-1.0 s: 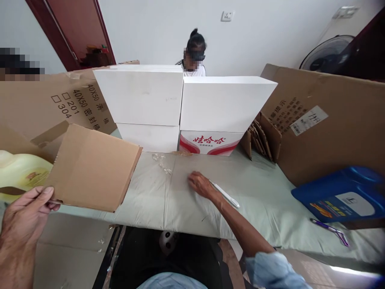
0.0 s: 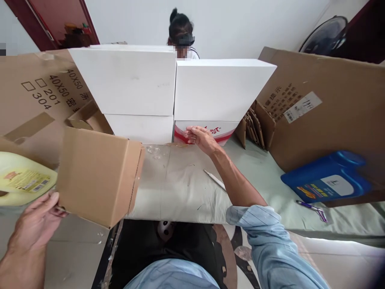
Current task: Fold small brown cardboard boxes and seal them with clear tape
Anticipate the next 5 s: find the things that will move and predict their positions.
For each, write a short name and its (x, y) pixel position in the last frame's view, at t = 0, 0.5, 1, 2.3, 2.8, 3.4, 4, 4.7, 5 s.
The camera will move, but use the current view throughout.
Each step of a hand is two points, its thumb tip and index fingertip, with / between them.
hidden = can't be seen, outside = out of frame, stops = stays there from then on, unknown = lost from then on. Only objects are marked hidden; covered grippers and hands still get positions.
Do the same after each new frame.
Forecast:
small brown cardboard box: (99, 177) (160, 217) hidden (154, 184) stops
strip of clear tape: (185, 134) (184, 136) (176, 133) (168, 127) (166, 130) (159, 122) (140, 144) (152, 144) (154, 145)
piece of clear tape: hidden (169, 222) hidden (154, 160) stops
left hand: (70, 197)/(63, 196) (141, 187)/(133, 190) unknown
right hand: (189, 128)/(187, 130) (192, 126)/(190, 130) (184, 122)/(180, 127) (185, 137)/(182, 137) (181, 146)/(178, 144) (182, 151)/(178, 148) (175, 152)/(174, 140) (152, 139)/(156, 144) (152, 141)/(156, 139)

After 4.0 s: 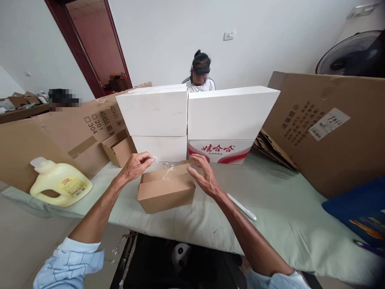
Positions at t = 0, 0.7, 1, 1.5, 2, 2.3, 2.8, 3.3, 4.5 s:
small brown cardboard box: (167, 188) (167, 188) (167, 188) (167, 188) (167, 188) (167, 188) (167, 188) (167, 188) (166, 199)
white craft knife: (241, 207) (241, 207) (241, 207) (241, 207) (241, 207) (241, 207) (241, 207) (241, 207) (230, 199)
strip of clear tape: (156, 161) (167, 160) (168, 161) (171, 155) hidden hidden hidden hidden hidden
left hand: (153, 160)/(150, 166) (165, 159)/(169, 154) (168, 157)/(170, 159) (172, 148)/(171, 154) (180, 164)/(195, 148) (193, 167)/(192, 130) (178, 129)/(176, 121) (140, 165)/(143, 167) (143, 201)/(144, 197)
right hand: (187, 168)/(186, 158) (166, 156)/(170, 160) (166, 157)/(170, 156) (173, 147)/(172, 155) (192, 130)/(175, 127) (188, 126)/(170, 120) (193, 107)/(181, 106) (188, 164)/(184, 158) (231, 199)/(236, 202)

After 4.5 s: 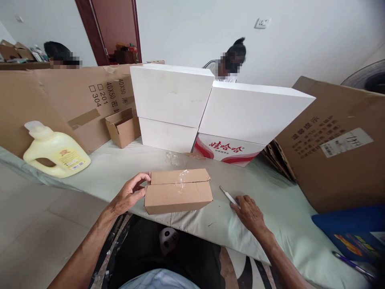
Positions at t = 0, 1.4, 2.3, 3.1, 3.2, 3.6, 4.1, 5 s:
small brown cardboard box: (178, 191) (172, 194) (179, 191) (185, 190) (182, 189) (180, 189) (174, 184) (190, 198)
white craft knife: (230, 198) (221, 182) (223, 190) (233, 203) (235, 205) (243, 216) stops
piece of clear tape: (181, 180) (181, 180) (181, 180) (185, 185) (184, 192) (175, 200) (166, 182) (193, 180)
left hand: (150, 187)/(149, 183) (143, 194)/(154, 180) (163, 175)/(165, 177) (182, 179)/(182, 185) (177, 182)/(179, 190) (170, 189)/(175, 195) (160, 174)/(158, 177) (183, 176)/(191, 173)
right hand: (231, 199)/(235, 202) (220, 182)/(227, 190) (224, 192)/(228, 202) (191, 198)/(207, 159) (189, 198)/(206, 159) (190, 191)/(201, 159) (191, 187)/(203, 158) (189, 178)/(186, 184)

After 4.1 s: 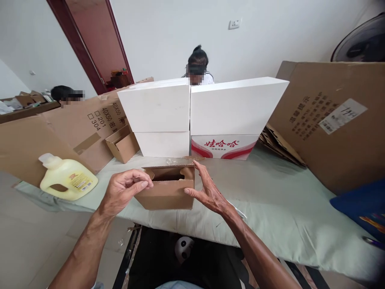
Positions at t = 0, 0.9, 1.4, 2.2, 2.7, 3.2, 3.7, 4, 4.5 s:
small brown cardboard box: (166, 188) (172, 196) (172, 196) (172, 196) (172, 196) (170, 191) (167, 191) (166, 190) (164, 191)
piece of clear tape: (150, 185) (172, 179) (184, 180) (187, 167) (188, 137) hidden hidden hidden hidden
left hand: (148, 180)/(147, 183) (169, 178)/(176, 174) (180, 175)/(183, 178) (184, 166)/(184, 174) (184, 135)/(173, 145) (167, 135)/(162, 140) (158, 136)/(163, 134) (159, 147)/(157, 153) (154, 180)/(163, 180)
right hand: (185, 188)/(193, 159) (174, 179)/(173, 185) (182, 176)/(181, 182) (185, 160)/(187, 171) (198, 146)/(190, 138) (181, 201)/(187, 167) (180, 202)/(186, 170) (182, 202)/(184, 177) (185, 205)/(177, 186)

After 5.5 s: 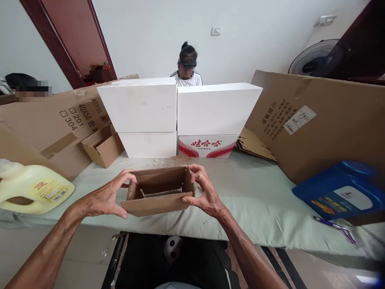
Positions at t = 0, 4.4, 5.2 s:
small brown cardboard box: hidden (102, 144) (108, 178)
left hand: (124, 211)/(133, 187) (108, 151)/(97, 142) (93, 189)/(85, 197)
right hand: (182, 198)/(192, 185) (224, 192)/(225, 193) (223, 192)/(224, 193)

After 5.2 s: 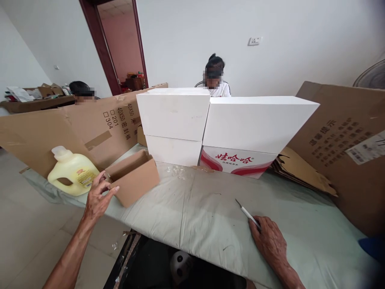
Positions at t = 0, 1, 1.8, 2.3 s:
small brown cardboard box: (132, 177) (171, 198) (187, 212) (192, 207)
white craft knife: (249, 216) (255, 224) (255, 224) hidden
left hand: (118, 185)/(111, 191) (148, 200)/(151, 186) (155, 196)/(160, 188) (161, 212)/(160, 188)
right hand: (250, 220)/(251, 221) (196, 232)/(197, 190) (207, 200)/(205, 189) (210, 189)/(205, 190)

